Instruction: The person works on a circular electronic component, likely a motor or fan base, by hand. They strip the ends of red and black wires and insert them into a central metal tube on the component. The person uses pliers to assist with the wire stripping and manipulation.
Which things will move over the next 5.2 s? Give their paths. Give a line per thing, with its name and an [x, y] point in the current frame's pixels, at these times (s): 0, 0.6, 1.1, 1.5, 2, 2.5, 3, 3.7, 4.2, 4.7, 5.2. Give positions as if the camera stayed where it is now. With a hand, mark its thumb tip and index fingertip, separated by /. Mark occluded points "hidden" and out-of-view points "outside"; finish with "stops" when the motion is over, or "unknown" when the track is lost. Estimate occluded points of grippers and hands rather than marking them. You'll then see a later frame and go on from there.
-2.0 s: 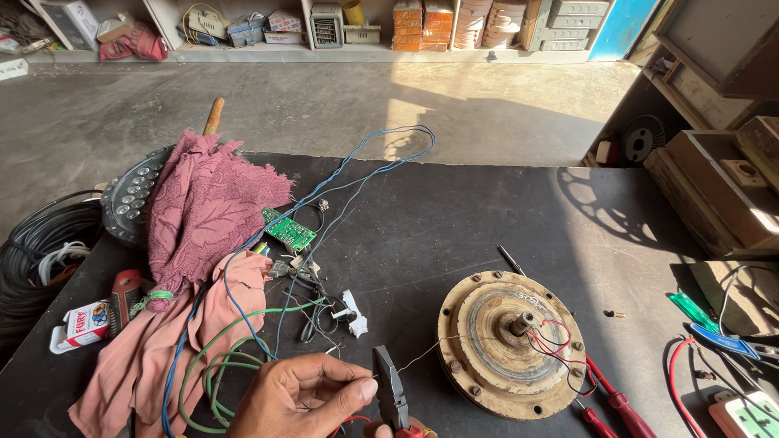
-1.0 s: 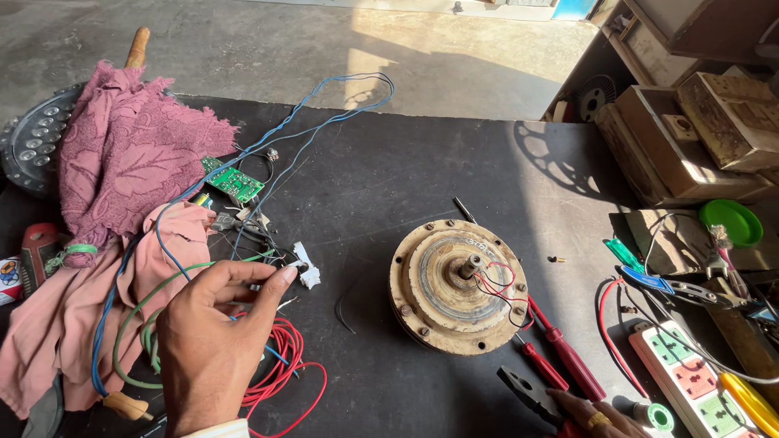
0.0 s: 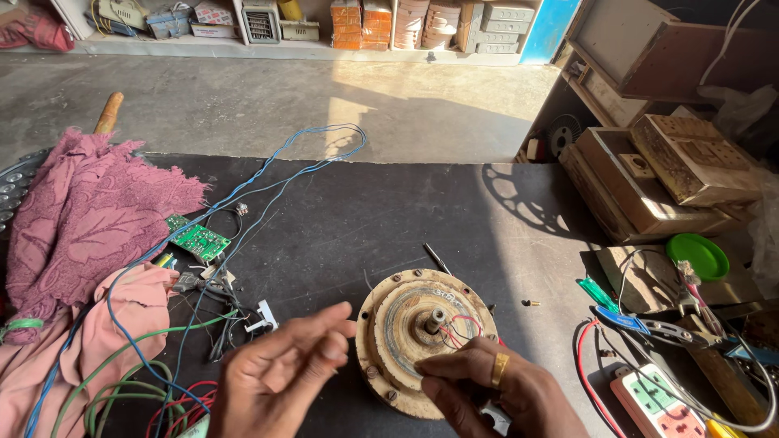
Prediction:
thin bare wire piece: hidden [336, 300] [414, 322] [429, 341] [445, 336] [449, 338] [465, 338] [465, 348] [466, 346] [475, 333] [459, 326]
red and black motor wires: [463, 331] [463, 331] [460, 344] [457, 345] [451, 339] [465, 364] [467, 368] [446, 338] [439, 332] [444, 361] [443, 359]
left hand: [330, 355]/[339, 320] [365, 311]/[370, 300] [399, 324]/[411, 323] [420, 366]/[432, 358] [440, 340]/[438, 343] [442, 345]/[449, 334] [454, 340]/[453, 344] [458, 360]/[456, 348] [459, 355]/[454, 343] [392, 330]/[419, 339] [407, 359]/[402, 321]
right hand: [442, 398]/[438, 386] [519, 372]/[503, 353] [473, 346]/[463, 322] [473, 332]/[463, 323] [459, 342]/[455, 337] [472, 340]/[457, 342] [488, 344]/[472, 314] [482, 342]/[465, 353] [479, 349]/[471, 342] [503, 308]/[488, 314] [482, 336]/[468, 310]

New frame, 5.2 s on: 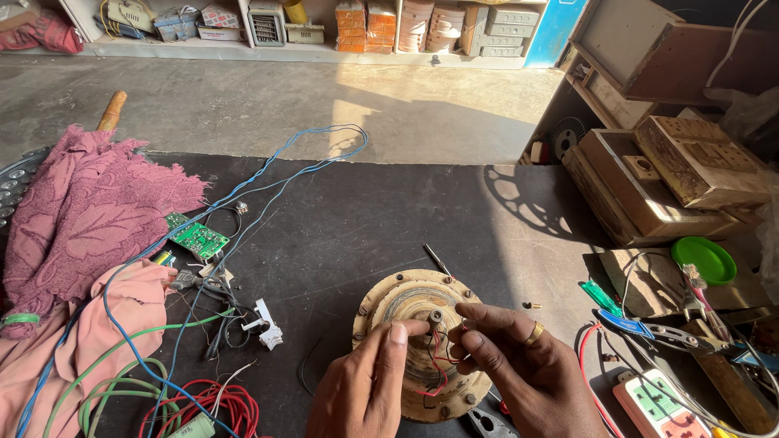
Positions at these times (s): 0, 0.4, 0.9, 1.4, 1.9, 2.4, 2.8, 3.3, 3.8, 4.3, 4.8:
thin bare wire piece: [455, 328] [439, 342] [439, 343] [444, 338] [450, 334] [449, 334] [446, 340] [448, 356] [455, 365] [458, 354] [455, 334]
red and black motor wires: [438, 361] [435, 349] [439, 354] [440, 362] [446, 367] [446, 382] stops
left hand: [402, 360]/[396, 321] [424, 372]/[423, 381] [429, 364]/[415, 349] [431, 346]/[433, 333] [438, 349]/[442, 327] [433, 347]/[440, 322] [434, 354]/[435, 346] [440, 353]/[441, 367] [444, 364]/[445, 372] [448, 361]/[450, 352] [439, 346]/[433, 328]
right hand: [478, 339]/[465, 313] [463, 354]/[449, 343] [468, 351]/[454, 331] [468, 347]/[457, 333] [470, 341]/[464, 331] [467, 349]/[458, 322] [463, 342]/[455, 339] [472, 374]/[454, 359] [469, 381]/[464, 367] [465, 370]/[466, 352] [488, 354]/[487, 342]

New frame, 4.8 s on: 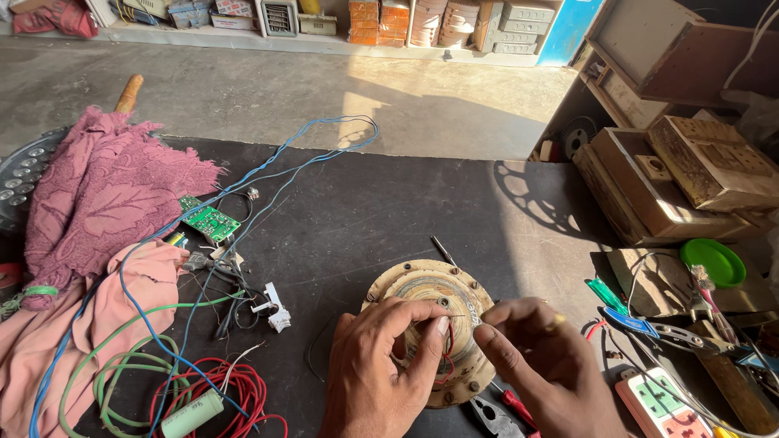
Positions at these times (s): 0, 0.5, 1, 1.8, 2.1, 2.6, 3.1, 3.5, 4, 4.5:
thin bare wire piece: [460, 316] [465, 328] [452, 329] hidden hidden hidden hidden [449, 340] [429, 364] [425, 346]
left hand: [444, 327]/[439, 310] [448, 340]/[452, 325] [445, 336]/[445, 323] [450, 347]/[449, 323] [441, 334]/[439, 312] [452, 349]/[451, 310] [446, 347]/[447, 319] [438, 341]/[426, 335] [419, 370]/[406, 367] [411, 349]/[385, 353]
right hand: [492, 337]/[491, 326] [475, 337]/[468, 334] [464, 347]/[466, 328] [468, 347]/[475, 338] [479, 333]/[460, 327] [482, 341]/[465, 346] [462, 355]/[442, 357] [459, 354]/[454, 336] [452, 373]/[441, 353] [444, 362]/[450, 358]

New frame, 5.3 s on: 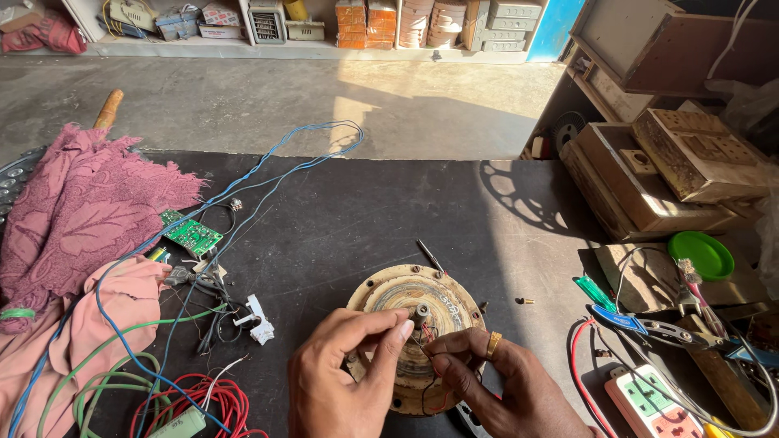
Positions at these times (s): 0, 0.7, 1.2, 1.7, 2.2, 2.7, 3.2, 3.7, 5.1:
thin bare wire piece: [420, 338] [459, 324] [452, 328] [525, 276] [446, 320] [361, 289] [433, 323] [448, 332] [445, 333]
red and black motor wires: [430, 360] [449, 365] [445, 364] [449, 359] [450, 365] [443, 365] [442, 364] [446, 360] [449, 357]
left hand: [401, 326]/[401, 320] [421, 324]/[417, 293] [417, 328]/[417, 292] [435, 324]/[437, 305] [441, 329]/[441, 324] [425, 319]/[427, 306] [428, 322]/[426, 306] [418, 321]/[415, 281] [422, 320]/[427, 296]
right hand: [441, 368]/[428, 355] [486, 336]/[472, 331] [464, 348]/[458, 330] [505, 311]/[500, 292] [462, 338]/[453, 326] [462, 340]/[435, 322] [457, 372]/[450, 355] [470, 353]/[456, 334] [466, 356]/[460, 343]

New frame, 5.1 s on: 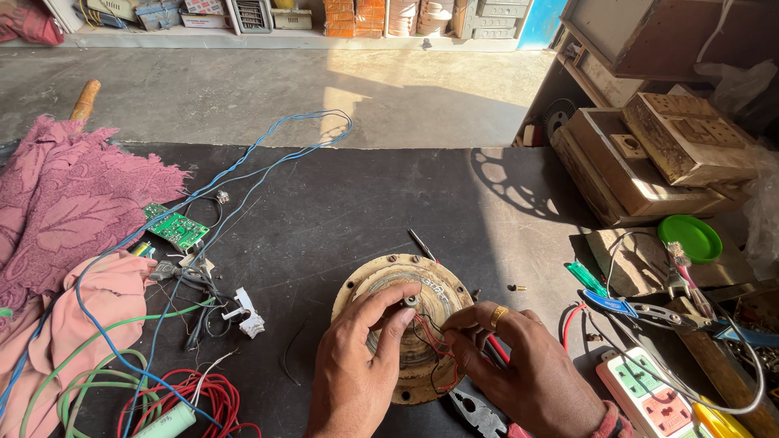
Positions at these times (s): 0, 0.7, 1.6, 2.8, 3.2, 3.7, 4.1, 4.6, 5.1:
red and black motor wires: [436, 347] [431, 352] [439, 354] [428, 361] [424, 362] [418, 358] [423, 360] [428, 355] [433, 357]
left hand: [408, 310]/[412, 286] [407, 312]/[411, 282] [414, 313]/[411, 287] [398, 309]/[409, 281] [402, 310]/[410, 285] [399, 306]/[408, 286] [398, 322]/[411, 309] stops
right hand: [453, 345]/[447, 332] [435, 355]/[426, 319] [457, 333]/[445, 318] [439, 343]/[432, 320] [430, 340]/[428, 326] [431, 361]/[423, 322] [425, 344]/[422, 327] [441, 347]/[433, 325] [434, 343]/[429, 324]

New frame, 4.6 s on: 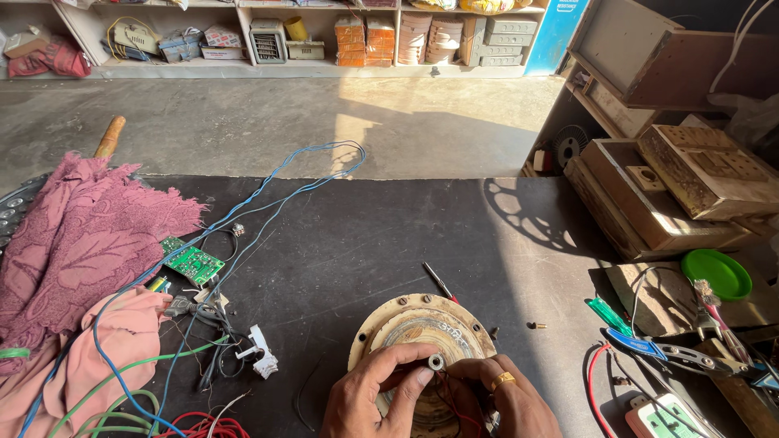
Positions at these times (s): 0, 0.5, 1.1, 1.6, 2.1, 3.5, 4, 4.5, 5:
red and black motor wires: [452, 404] [456, 406] [469, 402] [448, 412] [445, 410] [447, 419] [450, 420] [455, 417] [464, 415]
right hand: [464, 393]/[455, 368] [457, 389]/[450, 367] [453, 377]/[464, 367] [450, 392]/[456, 379] [446, 389]/[448, 374] [449, 382]/[459, 382] stops

